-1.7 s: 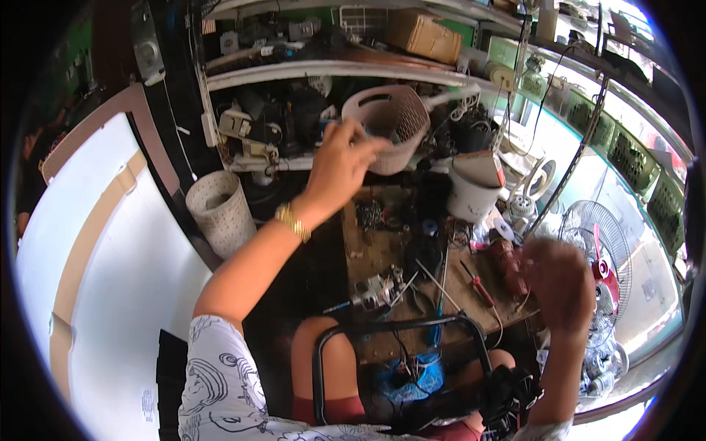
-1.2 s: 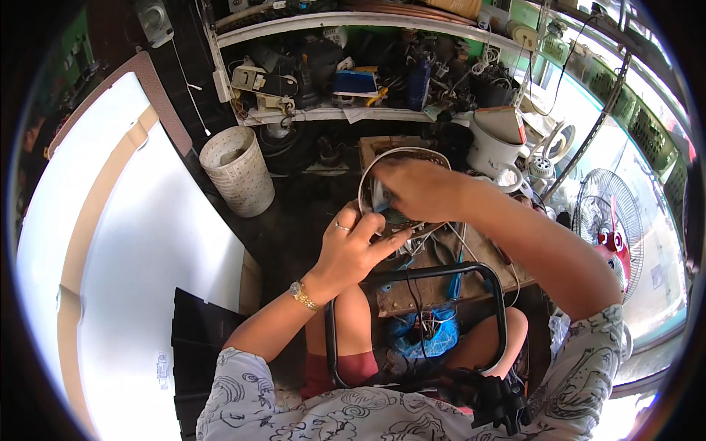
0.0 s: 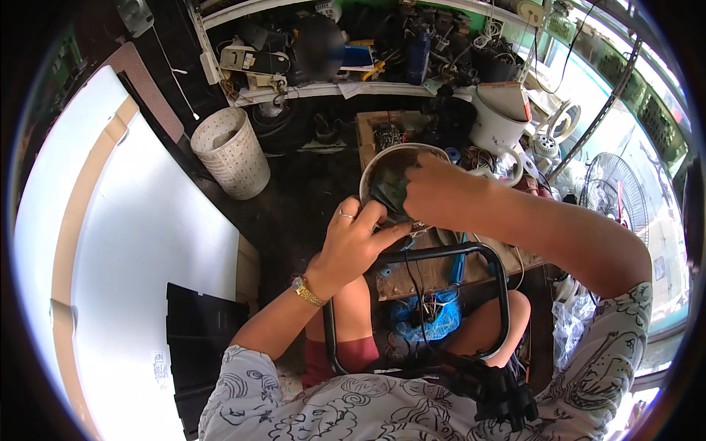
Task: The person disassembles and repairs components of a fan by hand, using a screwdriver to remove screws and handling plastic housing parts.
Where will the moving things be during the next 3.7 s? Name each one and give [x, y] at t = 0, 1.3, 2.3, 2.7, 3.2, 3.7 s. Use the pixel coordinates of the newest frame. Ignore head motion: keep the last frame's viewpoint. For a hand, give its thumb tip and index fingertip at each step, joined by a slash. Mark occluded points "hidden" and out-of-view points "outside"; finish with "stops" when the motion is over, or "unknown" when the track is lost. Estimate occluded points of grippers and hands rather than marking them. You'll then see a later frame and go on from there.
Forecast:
beige perforated plastic basket with hook: [402, 185] [387, 184] [379, 193] [363, 67] [345, 35] outside
left hand: [381, 232]/[408, 225] [384, 232]/[406, 225] [352, 175]/[354, 157] [357, 80]/[349, 64] [335, 29]/[326, 20] outside
right hand: [430, 208]/[433, 209] [403, 201]/[396, 199] unknown

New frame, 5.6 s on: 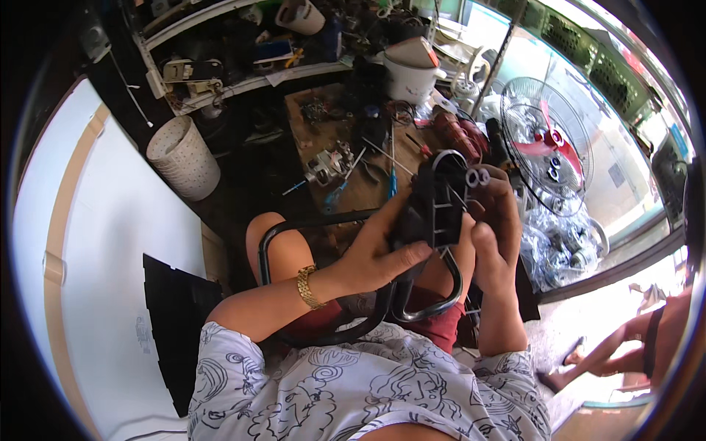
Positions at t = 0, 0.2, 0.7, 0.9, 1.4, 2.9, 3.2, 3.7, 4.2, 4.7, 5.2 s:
black tubular fan stand with plastic neck bracket: [392, 259] [395, 265] [405, 294] [390, 278] [400, 256] [401, 238] [398, 240] [405, 247] [412, 250] stops
left hand: [431, 252]/[427, 191] [432, 263]/[431, 200] [424, 344]/[445, 313] [433, 322]/[446, 280] [463, 227]/[437, 186] [435, 79]/[463, 74] [465, 124]/[475, 135] [440, 113]/[433, 138] [423, 110]/[424, 137] [446, 112]/[443, 135] [470, 119]/[460, 145]
right hand: [480, 228]/[474, 181] [464, 233]/[467, 206] [617, 276]/[584, 295] [649, 268]/[612, 223] [442, 144]/[451, 130] [434, 161]/[423, 88] [472, 182]/[493, 143] [470, 174]/[412, 163] [466, 160]/[421, 165] [458, 163]/[425, 161] [485, 172]/[465, 148]

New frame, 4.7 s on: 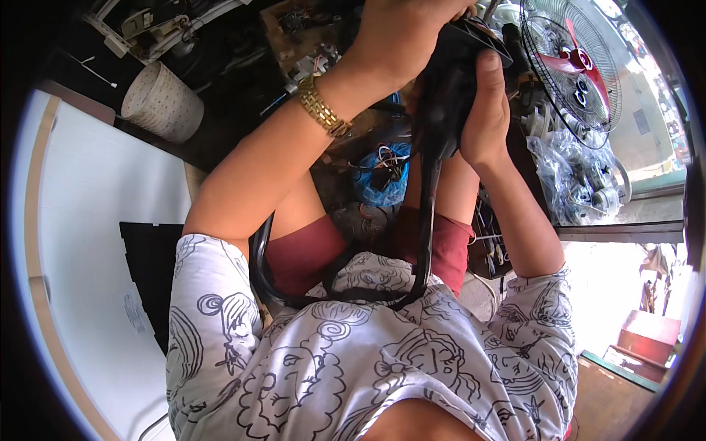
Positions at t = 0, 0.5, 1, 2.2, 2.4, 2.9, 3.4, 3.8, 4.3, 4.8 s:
black tubular fan stand with plastic neck bracket: [419, 165] [424, 168] [422, 164] [438, 149] [435, 154] [439, 164] [435, 171] [439, 154] [432, 174] [432, 166]
left hand: outside/[460, 10] outside/[488, 24] outside/[414, 7] outside outside outside outside/[441, 4] outside outside outside/[438, 8]
right hand: [484, 52]/[433, 50] [522, 71]/[489, 39] [478, 42]/[440, 29] [416, 81]/[404, 52] [421, 91]/[405, 68] [440, 95]/[417, 82] [437, 106]/[420, 83] [444, 31]/[413, 45] [467, 50]/[417, 70] [479, 74]/[427, 69]

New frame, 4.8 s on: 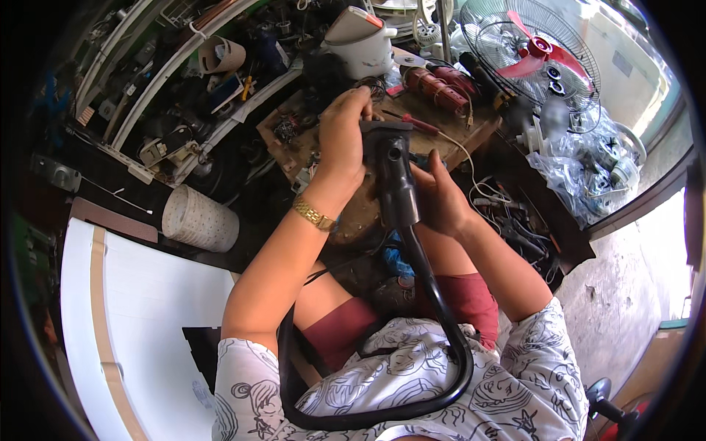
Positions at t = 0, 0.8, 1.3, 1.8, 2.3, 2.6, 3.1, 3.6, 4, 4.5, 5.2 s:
black tubular fan stand with plastic neck bracket: [410, 248] [332, 272] [318, 265] [319, 264] [318, 261] [322, 262] [321, 262] [320, 257] [317, 252] [318, 262] [319, 269]
long screwdriver with black and blue handle: hidden hidden hidden hidden [396, 149] [392, 143] [376, 155] stops
silver bolt: hidden hidden hidden [308, 125] [308, 125] [308, 125] [308, 125] [308, 125] [300, 126] [292, 127] [251, 166]
left hand: [360, 88]/[363, 109] [248, 157]/[254, 174] [248, 164]/[254, 180] [249, 162]/[253, 178] [239, 163]/[244, 180] [244, 164]/[250, 175] [240, 167]/[245, 184] [243, 164]/[248, 178] [246, 161]/[252, 175] [246, 165]/[253, 177] [231, 155]/[237, 172]
right hand: [428, 146]/[387, 159] [353, 141]/[346, 128] [350, 113]/[350, 103] [334, 127]/[332, 112] [373, 106]/[373, 99] [409, 161]/[401, 145] [393, 134]/[391, 126] [429, 113]/[425, 106] [341, 122]/[332, 116] [314, 122]/[312, 116] [276, 162]/[274, 156]

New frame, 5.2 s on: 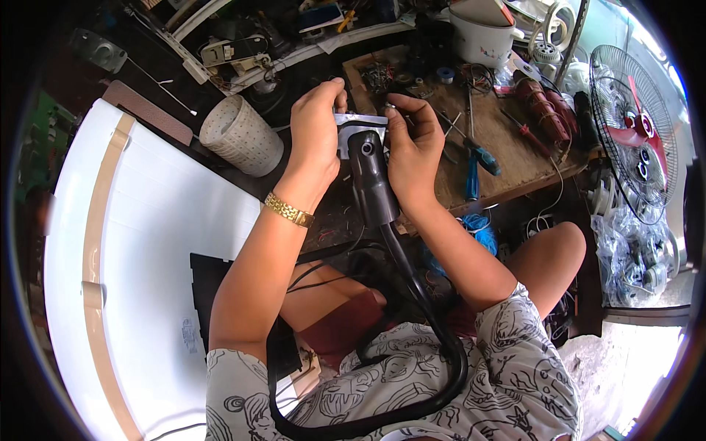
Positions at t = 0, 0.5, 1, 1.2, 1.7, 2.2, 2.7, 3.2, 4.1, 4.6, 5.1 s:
black tubular fan stand with plastic neck bracket: [395, 254] [394, 249] [395, 256] [396, 259] [397, 266] [348, 249] [273, 265] [284, 281] [254, 245] [273, 277] [274, 281]
silver bolt: [390, 107] [389, 107] [415, 118] [385, 145] [363, 167] [285, 122] hidden hidden hidden hidden hidden
small silver nut: hidden hidden hidden hidden hidden hidden hidden hidden [421, 77] [266, 258] [264, 270]
left hand: [338, 80]/[338, 102] [350, 79]/[344, 100] [360, 86]/[354, 111] unknown
right hand: [389, 111]/[389, 104] [390, 113]/[389, 105] [413, 132]/[420, 121] [393, 151]/[402, 141] [398, 158]/[399, 140] [288, 127]/[290, 114] [204, 247]/[230, 197] [297, 207]/[287, 195] [417, 76]/[417, 73] [271, 259]/[266, 252] [267, 266]/[269, 262]

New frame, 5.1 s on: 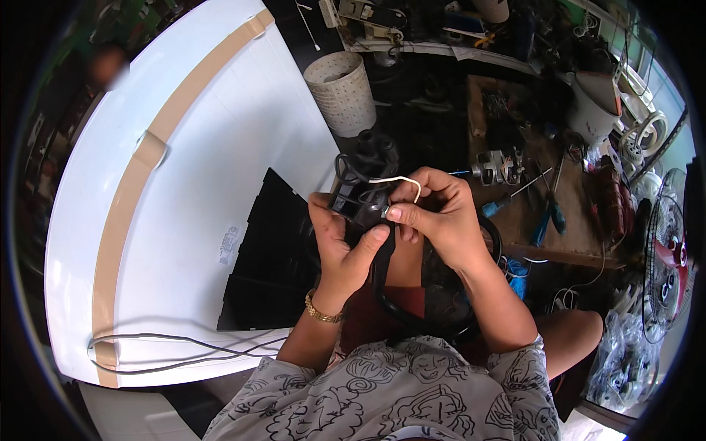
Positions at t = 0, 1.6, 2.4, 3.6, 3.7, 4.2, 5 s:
black tubular fan stand with plastic neck bracket: [386, 226] [414, 195] [396, 156] [407, 237] [409, 241] [406, 246] [400, 246]
long screwdriver with black and blue handle: [553, 202] [553, 202] [553, 202] [523, 202] [529, 207] [495, 275] [515, 256]
small silver nut: [385, 212] [379, 167] [215, 106] hidden hidden hidden hidden
left hand: [385, 228]/[344, 204] [376, 170]/[356, 141] [249, 121]/[230, 65] [406, 228]/[369, 187] [405, 232]/[370, 191] [407, 236]/[369, 206] [413, 239]/[364, 212]
right hand: [390, 209]/[393, 206] [409, 181]/[390, 119] [546, 197]/[561, 179] [487, 215]/[508, 203] [505, 229]/[522, 220] [539, 322]/[552, 305] [589, 295]/[607, 271]

